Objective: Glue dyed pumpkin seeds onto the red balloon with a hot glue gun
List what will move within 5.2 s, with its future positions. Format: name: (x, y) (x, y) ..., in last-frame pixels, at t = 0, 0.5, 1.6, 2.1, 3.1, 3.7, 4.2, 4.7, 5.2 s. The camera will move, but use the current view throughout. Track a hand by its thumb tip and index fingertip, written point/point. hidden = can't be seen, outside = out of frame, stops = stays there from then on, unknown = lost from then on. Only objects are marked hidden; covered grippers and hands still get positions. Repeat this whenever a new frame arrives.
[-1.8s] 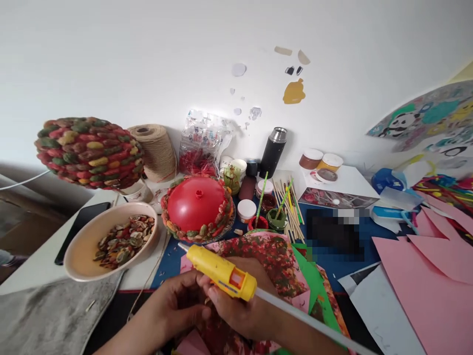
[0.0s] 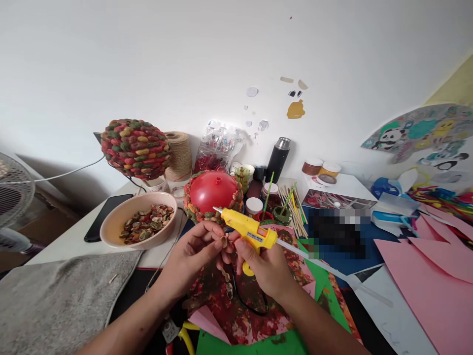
yellow hot glue gun: (248, 230) (254, 221) (260, 221) (249, 231) (237, 235) stops
olive-green dyed seed shell: (225, 242) (232, 253) (230, 248) (210, 221) (202, 217) (200, 216) (202, 218) (206, 220) (207, 221)
left hand: (225, 241)/(222, 241) (235, 255)/(242, 238) (232, 252)/(237, 243) (210, 225)/(210, 218) (204, 222)/(200, 213) (203, 220)/(200, 212) (207, 222)/(202, 216) (208, 224)/(202, 219) (209, 224)/(205, 219)
right hand: (236, 238)/(229, 243) (254, 225)/(228, 224) (259, 226)/(234, 228) (248, 238)/(229, 248) (231, 242)/(231, 259) (232, 243)/(228, 256) (232, 243)/(230, 257) (232, 242)/(236, 265) (231, 241)/(239, 266)

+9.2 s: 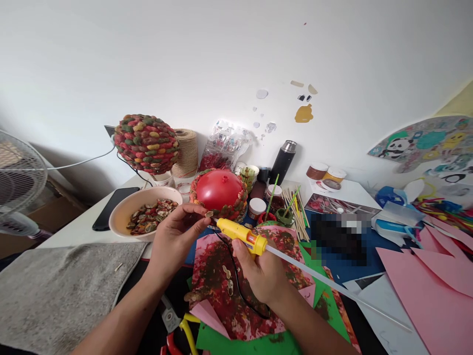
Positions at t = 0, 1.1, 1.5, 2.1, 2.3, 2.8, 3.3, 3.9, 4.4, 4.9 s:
yellow hot glue gun: (240, 234) (247, 228) (244, 231) (240, 232) (240, 232) (240, 232) (240, 231) (236, 236) (254, 226) (269, 217)
brownish dyed seed shell: (229, 286) (229, 286) (229, 286) (229, 286) (229, 286) (229, 286) hidden hidden (245, 252) (257, 239)
left hand: (213, 218)/(204, 215) (201, 208)/(203, 210) (202, 207)/(204, 209) (204, 206)/(206, 205) (203, 206)/(205, 208) (202, 208)/(204, 210) (221, 273)/(232, 281) (233, 278)/(245, 287) (250, 251)/(243, 259) (271, 240)/(264, 246)
right hand: (234, 238)/(239, 259) (243, 233)/(240, 251) (238, 236)/(234, 246) (236, 238)/(232, 249) (235, 238)/(232, 249) (235, 239)/(231, 247) (233, 237)/(230, 246) (230, 242)/(229, 253) (248, 232)/(242, 252) (263, 220)/(250, 229)

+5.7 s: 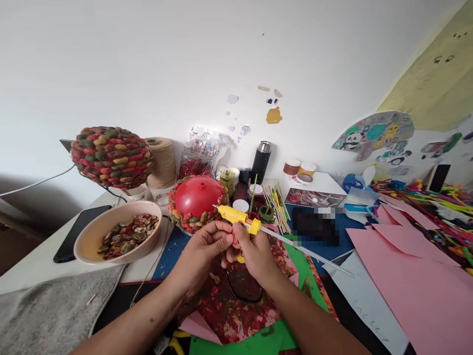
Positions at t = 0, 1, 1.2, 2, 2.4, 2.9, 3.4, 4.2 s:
yellow hot glue gun: (238, 218) (249, 219) (247, 221) (256, 214) (254, 215) (253, 218) (248, 225) (243, 230)
brownish dyed seed shell: (233, 237) (227, 231) (222, 222) (233, 238) (234, 238) (241, 247) (209, 213) (208, 212)
left hand: (239, 235)/(235, 236) (229, 230)/(223, 227) (225, 225)/(220, 220) (233, 241)/(227, 236) (232, 241)/(226, 237) (240, 249)/(232, 245) (208, 216)/(201, 208) (211, 216)/(200, 212)
right hand: (235, 223)/(232, 236) (248, 223)/(235, 238) (246, 225)/(229, 235) (259, 218)/(231, 222) (257, 220)/(229, 223) (257, 224)/(229, 224) (249, 233)/(226, 234) (243, 235)/(230, 253)

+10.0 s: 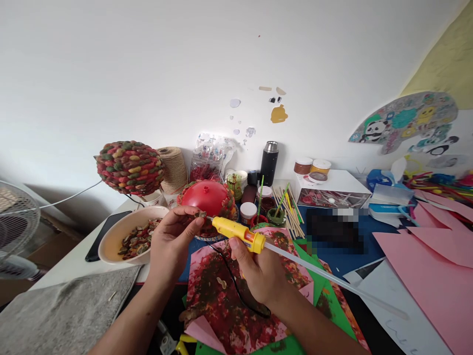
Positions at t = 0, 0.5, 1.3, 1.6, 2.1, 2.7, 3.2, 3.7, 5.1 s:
yellow hot glue gun: (237, 232) (255, 220) (247, 224) (244, 226) (241, 229) (238, 232) (239, 232) (241, 230) (232, 242)
brownish dyed seed shell: (202, 215) (165, 210) (199, 220) (200, 221) (201, 219) (202, 217) (201, 220) hidden hidden
left hand: (203, 217)/(195, 213) (167, 213)/(158, 210) (194, 223)/(196, 220) (195, 222)/(198, 221) (195, 221)/(200, 220) (195, 220)/(201, 218) (195, 225)/(199, 222) (221, 280)/(231, 282) (158, 237)/(151, 243)
right hand: (233, 235)/(232, 256) (252, 224)/(244, 246) (241, 229)/(236, 248) (238, 231)/(242, 254) (236, 234)/(240, 257) (232, 237)/(232, 254) (232, 237)/(236, 257) (232, 237)/(232, 256) (223, 249)/(228, 262)

